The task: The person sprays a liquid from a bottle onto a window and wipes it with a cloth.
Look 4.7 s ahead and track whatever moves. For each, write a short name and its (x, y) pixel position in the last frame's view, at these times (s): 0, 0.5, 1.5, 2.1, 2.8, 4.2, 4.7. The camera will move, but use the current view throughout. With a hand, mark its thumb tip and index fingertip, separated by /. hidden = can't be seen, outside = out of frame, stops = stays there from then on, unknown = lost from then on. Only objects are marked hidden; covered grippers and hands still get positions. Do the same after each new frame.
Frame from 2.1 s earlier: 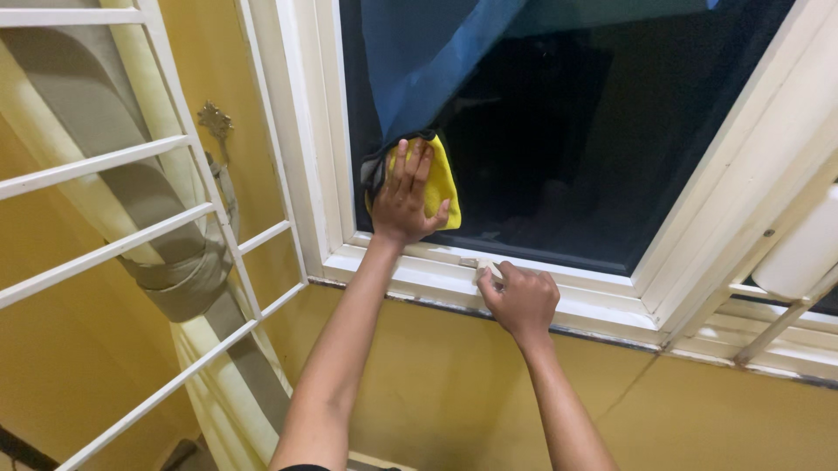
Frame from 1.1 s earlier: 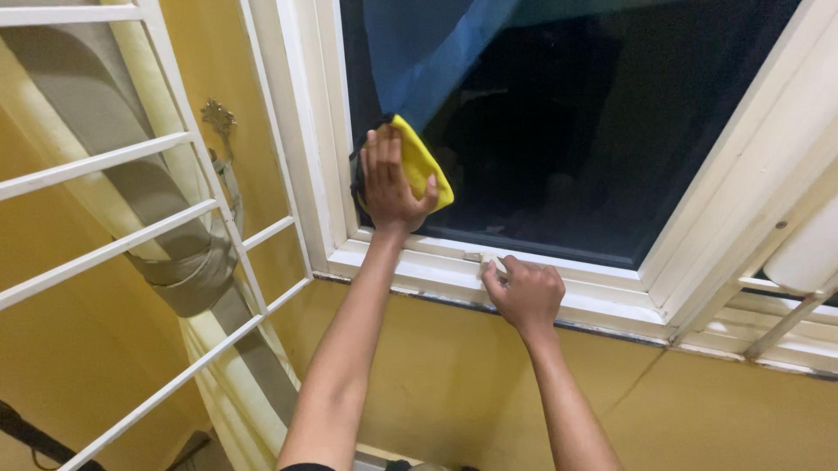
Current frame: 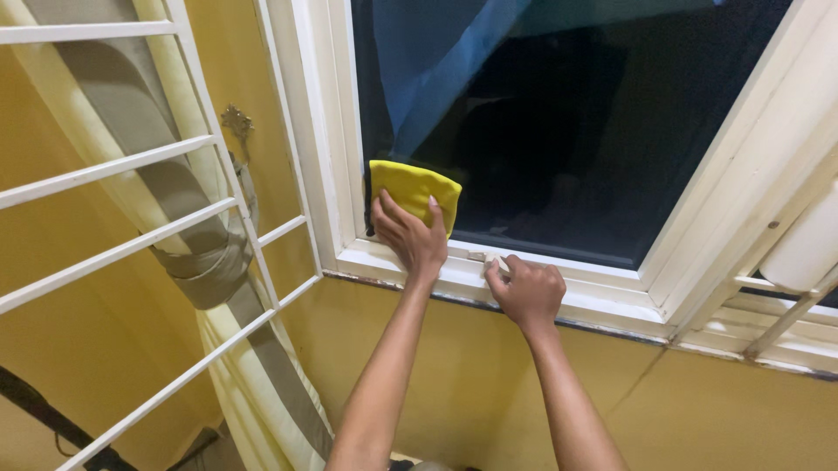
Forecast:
yellow cloth with dark trim: (414, 199) (432, 206) (446, 203) (435, 202) (430, 203) (469, 208) (425, 201)
left hand: (433, 199)/(381, 188) (452, 218)/(412, 194) (460, 223)/(434, 192) (446, 220)/(419, 194) (445, 220)/(412, 194) (477, 230)/(474, 186) (455, 224)/(433, 191)

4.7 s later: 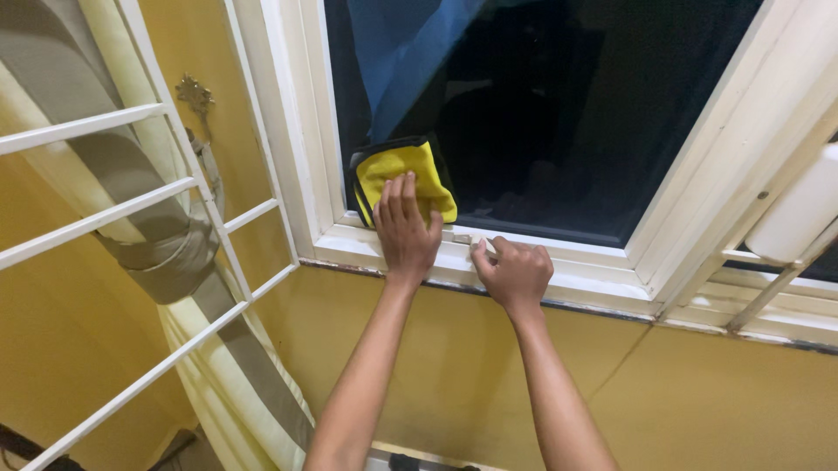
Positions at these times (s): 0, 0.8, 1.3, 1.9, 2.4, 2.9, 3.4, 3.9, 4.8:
yellow cloth with dark trim: (403, 183) (386, 177) (389, 176) (442, 186) (436, 162) (388, 163) (384, 170) (454, 188) (442, 184)
left hand: (435, 207)/(411, 173) (436, 208)/(412, 169) (438, 212)/(420, 173) (455, 224)/(451, 187) (473, 202)/(461, 159) (429, 184)/(415, 153) (422, 199)/(410, 169) (467, 222)/(469, 192) (445, 219)/(453, 190)

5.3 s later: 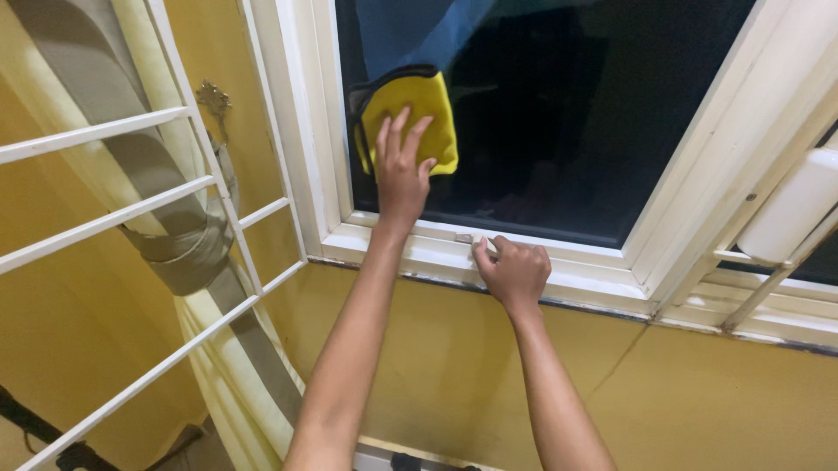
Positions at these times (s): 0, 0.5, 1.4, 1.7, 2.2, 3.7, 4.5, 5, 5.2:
yellow cloth with dark trim: (405, 123) (408, 178) (409, 167) (394, 125) (451, 167) (389, 155) (454, 172) (393, 93) (432, 64)
left hand: (432, 164)/(431, 122) (417, 208)/(427, 161) (419, 203)/(428, 137) (425, 158)/(396, 81) (439, 194)/(482, 139) (414, 191)/(404, 116) (443, 199)/(481, 146) (425, 128)/(394, 45) (451, 101)/(454, 10)

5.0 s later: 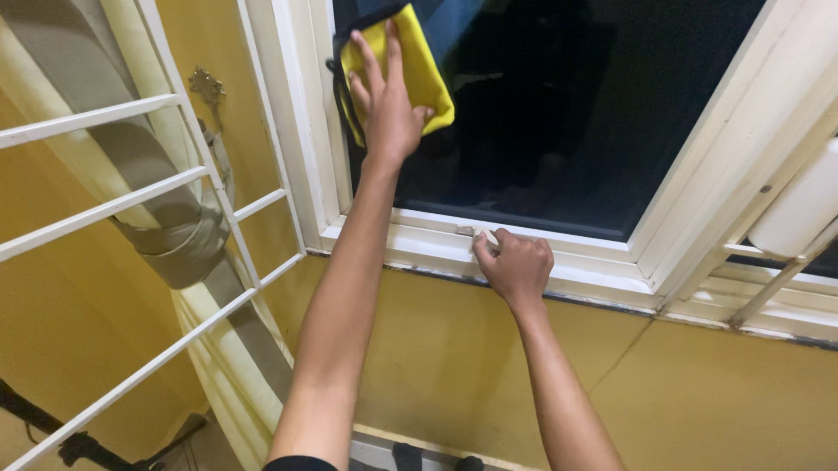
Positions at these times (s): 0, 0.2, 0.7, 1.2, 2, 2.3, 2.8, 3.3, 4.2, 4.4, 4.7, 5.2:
yellow cloth with dark trim: (393, 76) (435, 45) (448, 136) (446, 10) (412, 60) (537, 61) (442, 122) (522, 144) (444, 179) (446, 180) (445, 180) (469, 155)
left hand: (426, 113)/(394, 24) (454, 85)/outside (442, 173)/(476, 111) (490, 37)/outside (464, 74)/(403, 30) (564, 105)/(561, 37) (473, 157)/(464, 103) (528, 190)/(550, 139) (480, 208)/(462, 166) (481, 208)/(463, 166) (483, 209)/(462, 166) (512, 182)/(483, 136)

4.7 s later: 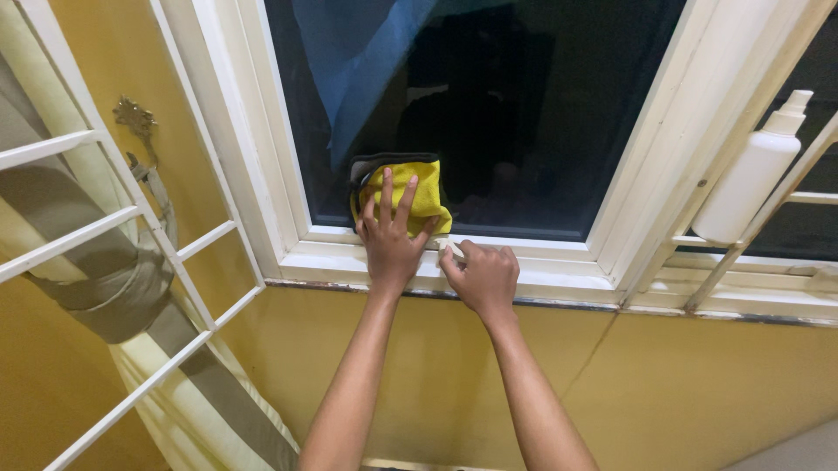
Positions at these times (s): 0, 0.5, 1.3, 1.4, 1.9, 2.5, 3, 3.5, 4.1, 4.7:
yellow cloth with dark trim: (399, 196) (421, 170) (497, 192) (502, 192) (563, 184) (535, 200) (553, 140) (509, 191) (562, 162) (513, 194)
left hand: (441, 222)/(415, 182) (466, 193)/(432, 151) (501, 225)/(482, 186) (499, 223)/(481, 189) (504, 228)/(491, 234) (509, 258)/(492, 263) (515, 260)/(485, 265) (514, 264)/(494, 260) (510, 263)/(484, 263) (514, 261)/(491, 261)
right hand: (447, 248)/(460, 260) (450, 258)/(463, 260) (493, 247)/(489, 205) (494, 245)/(494, 206) (504, 203)/(547, 170) (501, 228)/(534, 194) (504, 178)/(547, 129) (487, 229)/(506, 194) (509, 190)/(555, 144) (495, 233)/(509, 196)

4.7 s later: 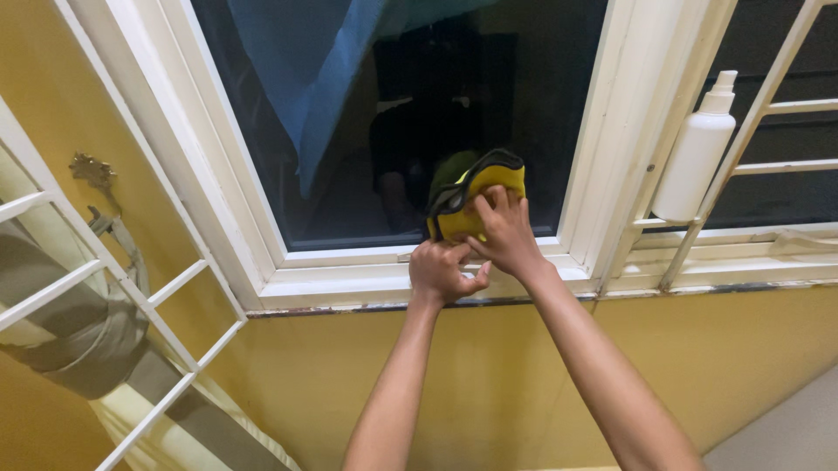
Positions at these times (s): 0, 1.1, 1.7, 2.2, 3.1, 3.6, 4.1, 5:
yellow cloth with dark trim: (478, 199) (474, 186) (522, 170) (478, 174) (502, 147) (503, 189) (504, 121) (521, 127)
right hand: (467, 239)/(474, 202) (451, 229)/(472, 181) (478, 209)/(513, 154) (456, 218)/(478, 159) (466, 194)/(491, 132) (482, 233)/(499, 175) (458, 171)/(493, 104) (482, 178)/(505, 111)

